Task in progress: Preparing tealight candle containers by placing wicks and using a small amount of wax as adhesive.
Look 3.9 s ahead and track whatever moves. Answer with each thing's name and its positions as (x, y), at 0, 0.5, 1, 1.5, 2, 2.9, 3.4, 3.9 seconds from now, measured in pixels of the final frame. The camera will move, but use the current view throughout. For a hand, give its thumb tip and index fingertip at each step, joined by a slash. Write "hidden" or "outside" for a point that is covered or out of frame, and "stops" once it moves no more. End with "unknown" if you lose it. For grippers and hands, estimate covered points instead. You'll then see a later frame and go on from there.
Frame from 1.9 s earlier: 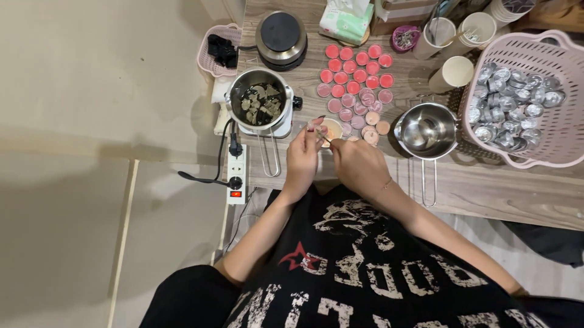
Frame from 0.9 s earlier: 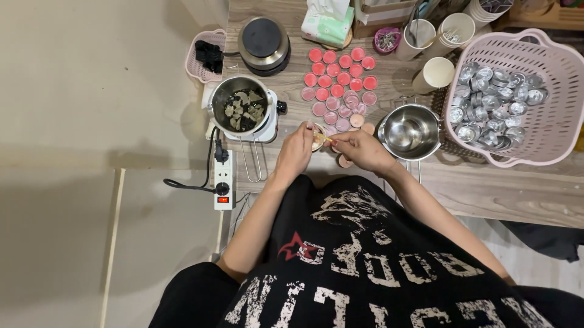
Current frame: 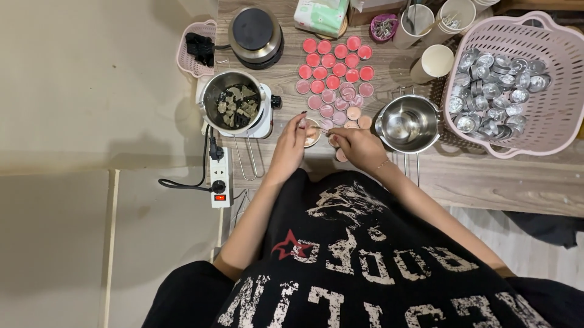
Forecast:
small gold spoon: (321, 129) (310, 126) (313, 129) (321, 129) (340, 118) (342, 96) (333, 109) (325, 124)
peach tealight in aluminum cup: (304, 128) (302, 129) (300, 127) (299, 130) (311, 125) (337, 121) (310, 125) (312, 127)
left hand: (303, 127)/(305, 114) (293, 120)/(309, 124) (295, 124)/(298, 115) (293, 124)/(298, 117) (299, 122)/(307, 121) (329, 122)/(340, 119) (297, 123)/(315, 117) (298, 122)/(318, 121)
right hand: (337, 138)/(330, 131) (323, 136)/(314, 122) (322, 135)/(313, 121) (333, 137)/(327, 129) (353, 130)/(346, 127) (347, 111)/(352, 111) (343, 117)/(340, 108) (339, 132)/(335, 124)

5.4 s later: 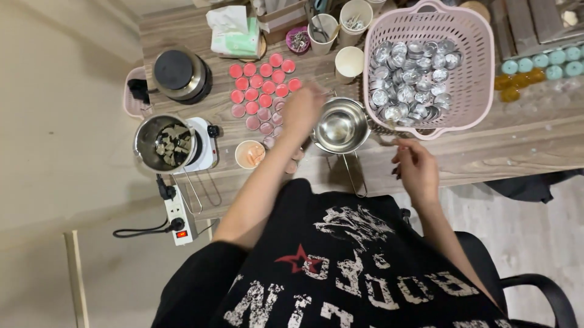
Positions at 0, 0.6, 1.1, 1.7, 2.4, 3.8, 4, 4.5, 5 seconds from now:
small gold spoon: (390, 139) (356, 134) (311, 146) (269, 158) (266, 156) (272, 152) stops
peach tealight in aluminum cup: hidden hidden (256, 136) (224, 167) (227, 164) (248, 158) (246, 155) stops
left hand: (322, 98)/(318, 93) (284, 127)/(270, 116) (264, 134)/(265, 124) (244, 148)/(258, 136) (247, 147)/(260, 139) (252, 143)/(265, 136) (254, 142)/(265, 134) (251, 142)/(263, 138) (248, 143)/(259, 135)
right hand: (402, 148)/(395, 141) (365, 146)/(358, 139) (321, 153)/(317, 149) (277, 164)/(277, 164) (277, 163)/(276, 166) (279, 158)/(277, 160) stops

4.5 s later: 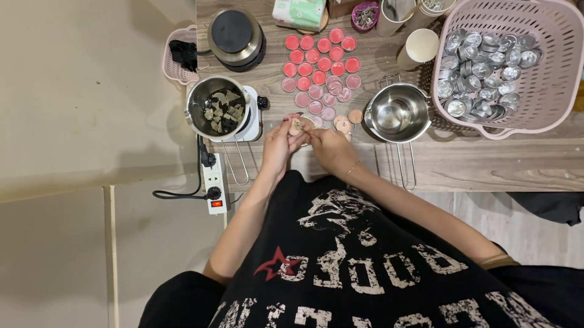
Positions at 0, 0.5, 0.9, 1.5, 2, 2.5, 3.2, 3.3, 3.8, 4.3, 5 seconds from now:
left hand: (287, 119)/(299, 116) (284, 119)/(295, 112) (282, 120)/(297, 116) (289, 124)/(301, 124) (288, 121)/(299, 115) (284, 125)/(290, 115) (285, 122)/(296, 118) (288, 121)/(296, 122) (282, 124)/(287, 124) (282, 123)/(298, 122) (280, 124)/(293, 119)
right hand: (312, 137)/(309, 138) (314, 134)/(310, 136) (312, 137)/(306, 140) (315, 138)/(309, 145) (315, 130)/(311, 128) (321, 137)/(316, 130) (309, 133)/(300, 128) (308, 135)/(301, 130) (317, 138)/(311, 133) (325, 137)/(319, 131) (314, 137)/(305, 129)

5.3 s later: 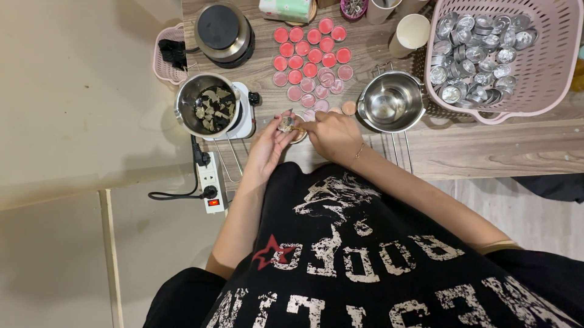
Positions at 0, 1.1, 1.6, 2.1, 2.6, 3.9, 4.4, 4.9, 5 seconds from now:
small gold spoon: (295, 128) (438, 126) (423, 126) (399, 128) (310, 129) (305, 138) (302, 133) stops
peach tealight in aluminum cup: (287, 124) (436, 60) hidden hidden hidden hidden hidden hidden hidden
peach tealight in aluminum cup: (349, 108) (349, 108) (349, 108) (322, 116) (291, 125) (293, 137) (292, 134) stops
left hand: (276, 119)/(288, 114) (432, 45)/(434, 48) (343, 81)/(334, 83) (336, 110)/(334, 99) (284, 120)/(290, 117) (287, 129)/(301, 126) (284, 130)/(297, 127) (282, 123)/(296, 119) (283, 123)/(297, 121)
right hand: (310, 132)/(301, 126) (450, 148)/(439, 141) (436, 141)/(428, 137) (414, 143)/(409, 137) (326, 139)/(323, 137) (317, 142)/(315, 146) (313, 139)/(312, 148) (311, 137)/(307, 140) (311, 137)/(308, 138)

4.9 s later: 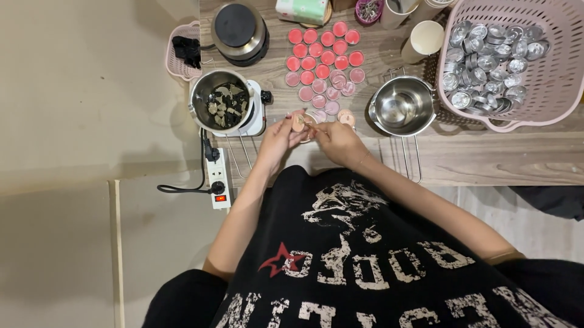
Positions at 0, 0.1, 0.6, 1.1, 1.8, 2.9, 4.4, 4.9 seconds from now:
left hand: (289, 116)/(304, 114) (291, 117)/(304, 116) (290, 113)/(302, 113) (288, 113)/(298, 105) (293, 116)/(303, 109) (287, 116)/(300, 115) (286, 117)/(289, 103) (288, 119)/(291, 99)
right hand: (318, 132)/(314, 135) (319, 132)/(315, 133) (320, 125)/(314, 122) (315, 125)/(309, 127) (326, 124)/(318, 118) (319, 127)/(305, 114) (322, 125)/(313, 115) (324, 127)/(316, 119)

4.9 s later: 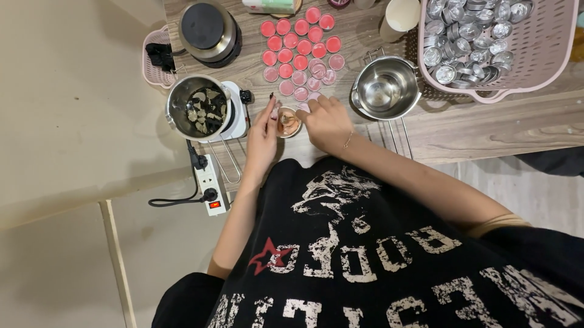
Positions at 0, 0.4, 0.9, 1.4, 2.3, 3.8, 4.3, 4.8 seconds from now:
small gold spoon: (291, 117) (294, 113) (294, 114) (293, 113) (375, 91) (312, 125) (287, 138) (290, 136)
peach tealight in aluminum cup: (276, 114) (274, 120) (273, 122) (269, 120) (333, 100) hidden hidden hidden
peach tealight in aluminum cup: hidden hidden hidden (330, 105) hidden (290, 121) (274, 132) (280, 129)
left hand: (273, 118)/(274, 97) (264, 116)/(276, 110) (271, 120)/(270, 109) (268, 121)/(266, 108) (321, 97)/(333, 97) (289, 113)/(294, 111) (264, 126)/(279, 115) (274, 120)/(287, 113)
right hand: (310, 122)/(301, 114) (311, 123)/(305, 113) (309, 122)/(302, 109) (311, 123)/(302, 111) (381, 95)/(375, 80) (333, 135)/(328, 130) (301, 144)/(295, 151) (304, 143)/(296, 149)

